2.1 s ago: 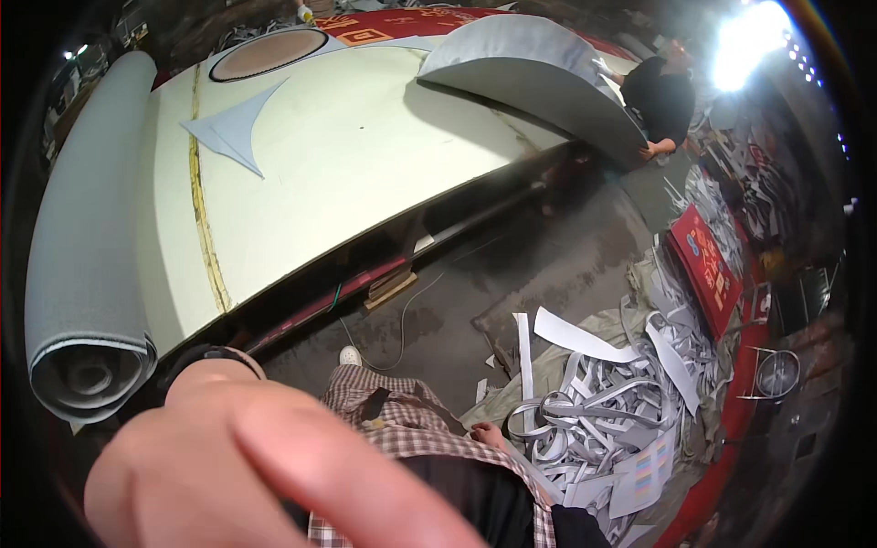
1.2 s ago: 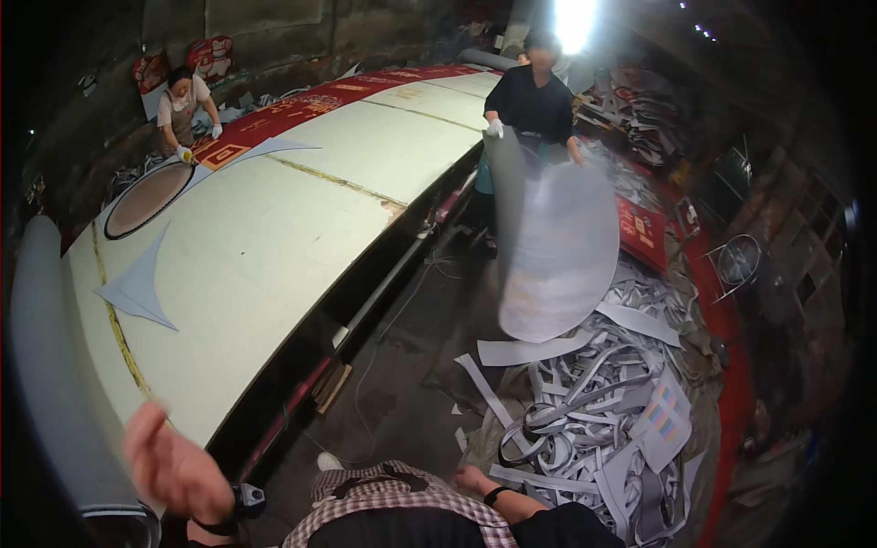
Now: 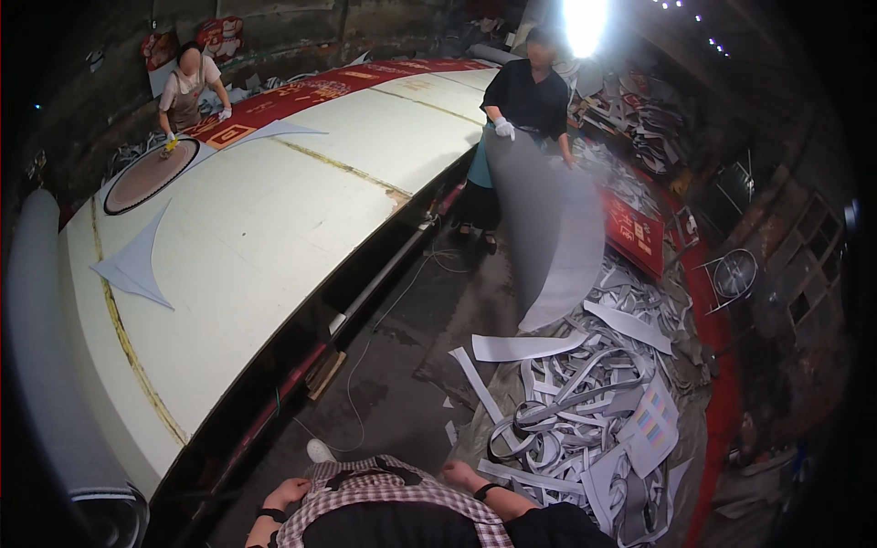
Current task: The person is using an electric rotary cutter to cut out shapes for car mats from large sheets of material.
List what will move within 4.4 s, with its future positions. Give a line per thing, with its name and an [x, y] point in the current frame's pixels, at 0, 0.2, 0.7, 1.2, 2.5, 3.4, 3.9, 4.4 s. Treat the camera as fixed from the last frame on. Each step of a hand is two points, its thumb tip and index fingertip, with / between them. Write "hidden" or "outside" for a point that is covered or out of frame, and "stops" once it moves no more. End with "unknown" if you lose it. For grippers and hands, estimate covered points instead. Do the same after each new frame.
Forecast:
left hand: [309, 488]/[308, 484] [315, 491]/[316, 491] [314, 494]/[314, 492] [312, 502]/[312, 492] [190, 376]/[176, 365] [194, 369]/[180, 358] unknown
right hand: [443, 473]/[443, 471] [444, 475]/[443, 474] [444, 474]/[442, 473] [443, 473]/[442, 472] [379, 439]/[379, 437] [377, 425]/[380, 423] [395, 441]/[396, 438] [392, 441]/[395, 437]

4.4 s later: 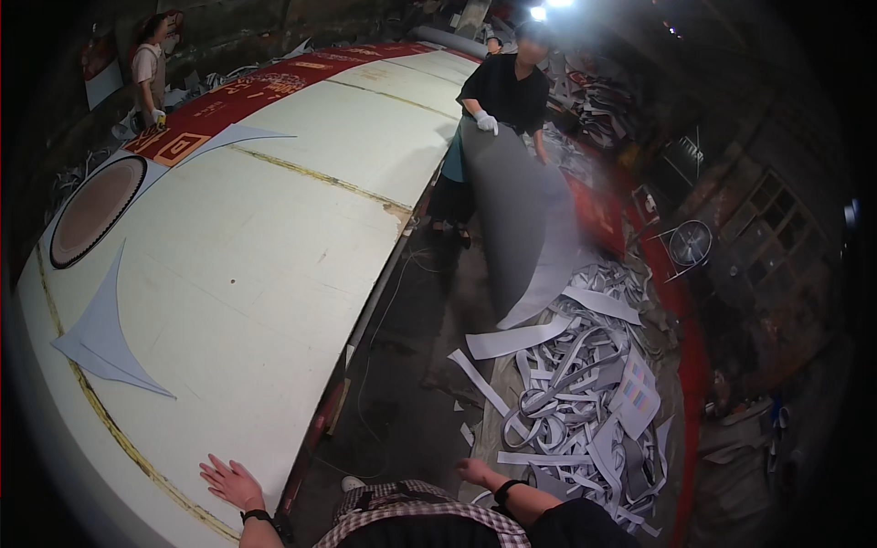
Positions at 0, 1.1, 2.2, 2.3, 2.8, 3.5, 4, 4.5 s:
pale blue triangular mat offcut: [100, 337] [100, 337] [100, 337] [100, 337] [100, 337] [100, 337] [100, 337] [100, 312]
right hand: [458, 471]/[456, 466] [450, 475]/[450, 470] [454, 450]/[452, 449] [454, 440]/[453, 438] [454, 401]/[449, 401] [356, 286]/[349, 280] [317, 288]/[316, 266] [315, 285]/[315, 265]

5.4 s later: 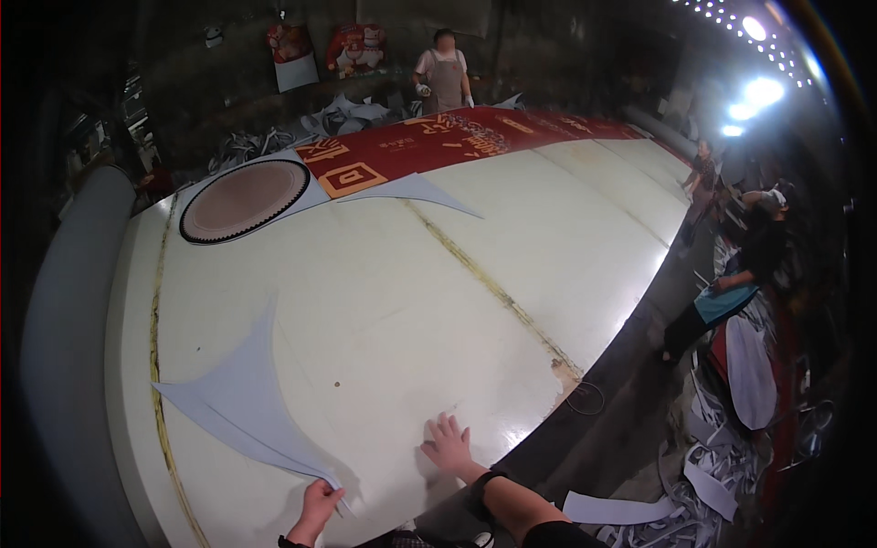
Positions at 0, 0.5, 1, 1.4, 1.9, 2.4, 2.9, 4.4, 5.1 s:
pale blue triangular mat offcut: [244, 401] [464, 511] [709, 485] hidden hidden hidden hidden hidden hidden
left hand: [342, 490]/[338, 488] outside/[535, 546] [552, 537]/[547, 524] [545, 528]/[540, 515] [518, 528]/[514, 513] [478, 518]/[468, 504] [442, 448]/[432, 436] [428, 442]/[393, 426] [439, 440]/[397, 427]
right hand: [423, 446]/[432, 422] [517, 508]/[507, 506] [701, 536]/[704, 530] outside [648, 524]/[648, 521] [654, 481]/[650, 479] [620, 424]/[615, 422] [478, 237]/[484, 227] [469, 231]/[472, 230]

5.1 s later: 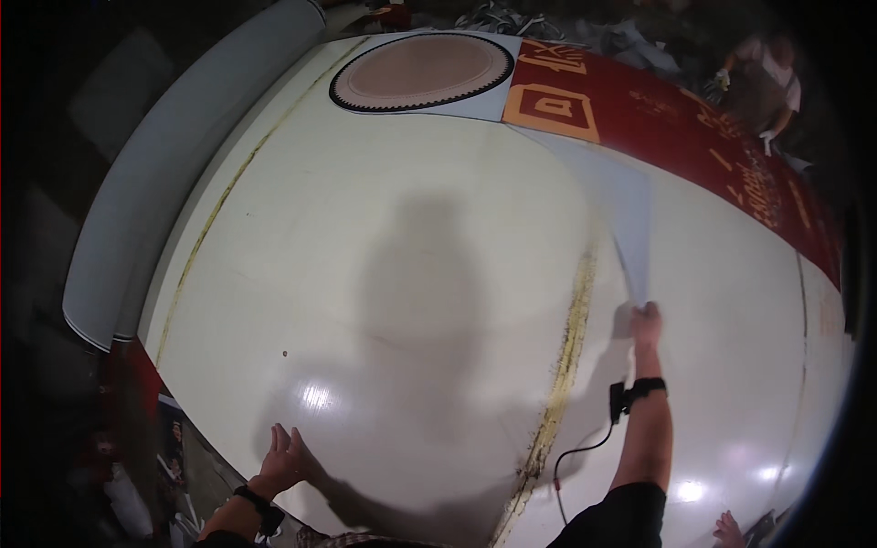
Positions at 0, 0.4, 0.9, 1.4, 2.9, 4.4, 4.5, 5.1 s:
narrow pale blue triangular mat offcut: [619, 196] [611, 364] outside hidden hidden hidden hidden hidden
left hand: [309, 474]/[292, 433] [310, 459]/[297, 424] [306, 471]/[301, 429] [282, 459]/[291, 435] [269, 439]/[259, 414] [270, 445]/[235, 404] [269, 445]/[232, 404] [266, 453]/[234, 411]
right hand: [637, 311]/[642, 312] [611, 491]/[610, 494] outside outside outside outside outside unknown

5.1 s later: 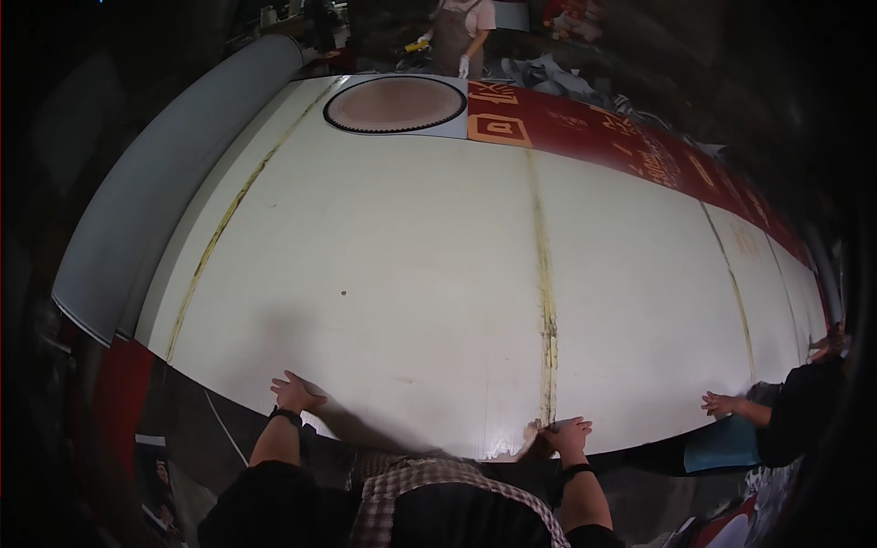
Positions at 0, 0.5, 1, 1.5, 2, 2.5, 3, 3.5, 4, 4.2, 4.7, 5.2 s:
round pink mat with black border: [395, 104] [395, 104] [395, 104] [395, 104] [395, 104] [395, 104] [390, 166] [380, 216] [399, 282] [399, 282] [402, 307] [402, 307]
left hand: [326, 404]/[283, 372] [327, 404]/[284, 372] [280, 379]/[265, 363] [288, 349]/[269, 331] stops

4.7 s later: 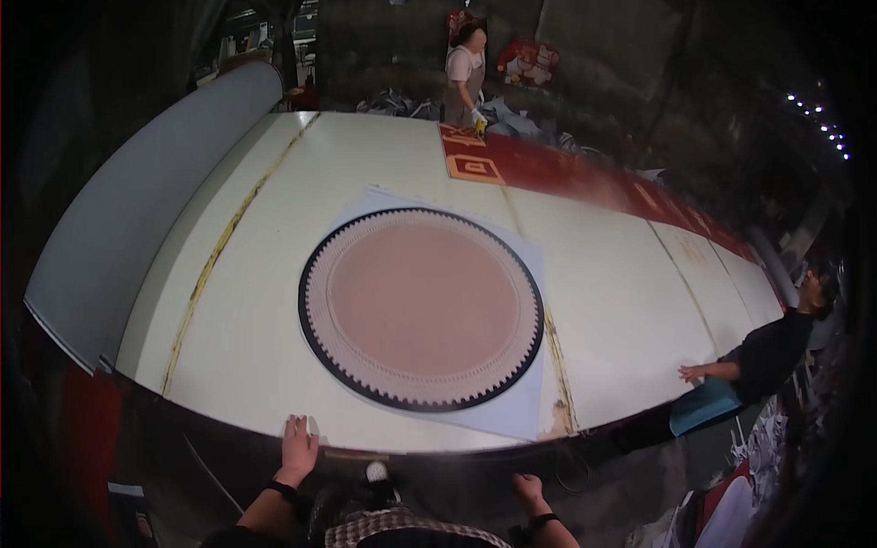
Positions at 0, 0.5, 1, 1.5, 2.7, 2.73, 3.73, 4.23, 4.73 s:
yellow electric rotary cutter: hidden hidden hidden hidden hidden hidden [288, 508] [268, 526] outside
left hand: [317, 439]/[306, 420] [352, 528]/[346, 511] [271, 527]/[271, 513] [203, 440]/[203, 426] [219, 384]/[220, 364] [219, 385]/[220, 365] [220, 383]/[223, 361] [246, 534]/[262, 532] outside
right hand: [514, 474]/[514, 481] outside [442, 543]/[442, 543] [326, 501]/[327, 497] [308, 440]/[313, 442] [308, 440]/[313, 442] [280, 521]/[282, 521] outside outside

